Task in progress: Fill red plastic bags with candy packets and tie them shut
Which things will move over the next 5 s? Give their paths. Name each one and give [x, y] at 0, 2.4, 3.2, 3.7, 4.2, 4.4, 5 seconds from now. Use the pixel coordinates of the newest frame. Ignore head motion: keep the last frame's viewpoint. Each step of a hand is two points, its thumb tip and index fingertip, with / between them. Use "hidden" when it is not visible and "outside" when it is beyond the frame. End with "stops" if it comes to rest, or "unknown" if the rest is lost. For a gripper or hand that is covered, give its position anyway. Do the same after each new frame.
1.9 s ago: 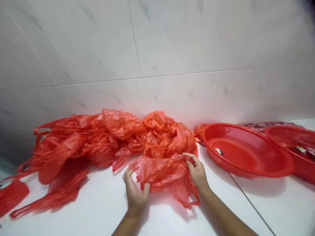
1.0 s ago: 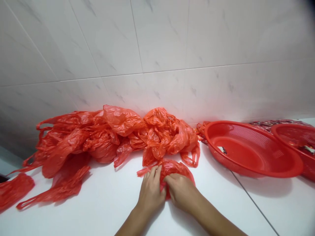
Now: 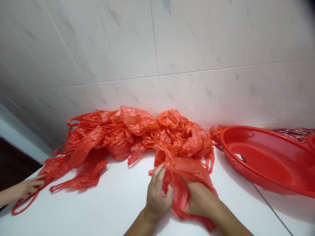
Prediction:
red plastic bag: [186, 184] [193, 187] [205, 202] [214, 209] [202, 198] [206, 206] [208, 220]
red plastic colander basket: [268, 161] [268, 161] [267, 155] [266, 152] [288, 164] [279, 172] [227, 161]
left hand: [165, 182]/[166, 167] [169, 173]/[166, 163] [178, 181]/[175, 169] [182, 185]/[180, 170] [187, 171]/[173, 157] [190, 177]/[176, 160] [191, 185]/[187, 166]
right hand: [182, 198]/[173, 187] [279, 153]/[282, 150] unknown

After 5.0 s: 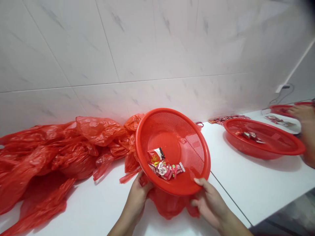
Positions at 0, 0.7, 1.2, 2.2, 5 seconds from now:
red plastic bag: [170, 203] [171, 171] [172, 173] [175, 178] hidden
red plastic colander basket: [172, 152] [175, 134] [169, 131] [202, 133] [202, 134]
left hand: [156, 181]/[153, 166] [158, 157]/[155, 153] unknown
right hand: [193, 178]/[190, 180] [194, 157]/[193, 154] [194, 153]/[193, 149] [206, 149]/[209, 151] [158, 164]/[156, 161]

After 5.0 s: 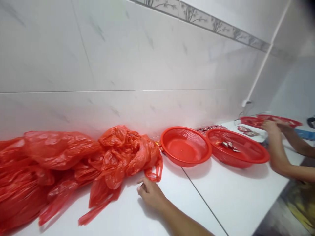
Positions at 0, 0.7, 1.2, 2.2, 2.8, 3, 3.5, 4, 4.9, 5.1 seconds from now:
red plastic bag: [104, 189] [119, 188] [127, 198] [133, 192] [140, 189] [132, 192] [134, 204] [138, 212] [134, 216] [133, 211]
right hand: [138, 189]/[137, 184] [141, 192]/[139, 187] [138, 192]/[138, 182] [157, 175]/[157, 165] [162, 170]/[158, 167] [162, 172]/[166, 165] [143, 206]/[136, 207] [146, 230]/[139, 192] [149, 220]/[145, 194] [152, 214]/[146, 186]

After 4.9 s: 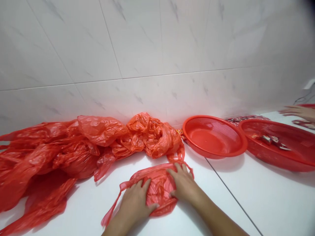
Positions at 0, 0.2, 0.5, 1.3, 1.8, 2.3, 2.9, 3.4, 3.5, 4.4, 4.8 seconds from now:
red plastic bag: [157, 188] [157, 184] [155, 185] [156, 187] [165, 190] [162, 191] [166, 194] [144, 193] [142, 192] [145, 195] [149, 194]
red plastic colander basket: [280, 144] [280, 144] [280, 144] [280, 144] [263, 164] [255, 174] [231, 146] [142, 140] [141, 141] [139, 148] [143, 148]
left hand: [153, 203]/[151, 179] [150, 196]/[150, 183] [150, 194]/[151, 192] [149, 193]/[150, 187] [149, 193]/[153, 189] [138, 183]/[140, 178] [137, 191]/[142, 176] [121, 187]/[129, 174] [122, 182]/[127, 175] [131, 174]/[129, 177] [133, 180]/[132, 175]
right hand: [171, 195]/[167, 173] [174, 190]/[168, 167] [164, 190]/[157, 186] [161, 200]/[156, 179] unknown

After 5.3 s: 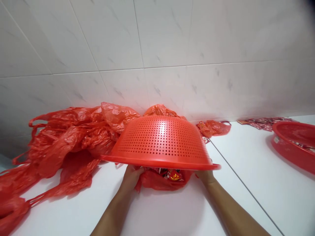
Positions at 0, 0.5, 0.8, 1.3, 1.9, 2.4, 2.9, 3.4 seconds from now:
red plastic bag: [163, 180] [170, 174] [170, 173] [172, 168] [174, 169] [165, 174] [170, 173] [170, 195]
red plastic colander basket: [160, 143] [180, 134] [192, 129] [241, 121] [242, 132] stops
left hand: [149, 167]/[145, 155] [146, 168]/[138, 150] [146, 170]/[143, 153] [158, 173]/[151, 154] [156, 178]/[151, 155] [139, 159]/[144, 161] [149, 185]/[149, 160] [171, 191]/[169, 196]
right hand: [190, 156]/[193, 144] [205, 153]/[206, 146] [216, 146]/[215, 144] [238, 141]/[246, 142] [229, 143]/[228, 140] [190, 156]/[188, 164] [208, 146]/[198, 152] [173, 173]/[166, 182]

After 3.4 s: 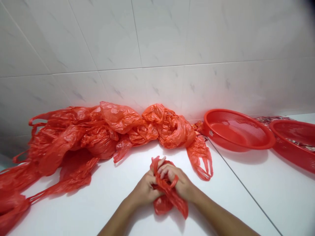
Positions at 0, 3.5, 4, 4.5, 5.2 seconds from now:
red plastic bag: [199, 155] hidden [168, 181] [177, 172] [182, 172]
right hand: [169, 171]/[163, 179] [178, 180]/[175, 149] [173, 188]/[165, 165] [192, 148]/[188, 156] [204, 149]/[210, 142]

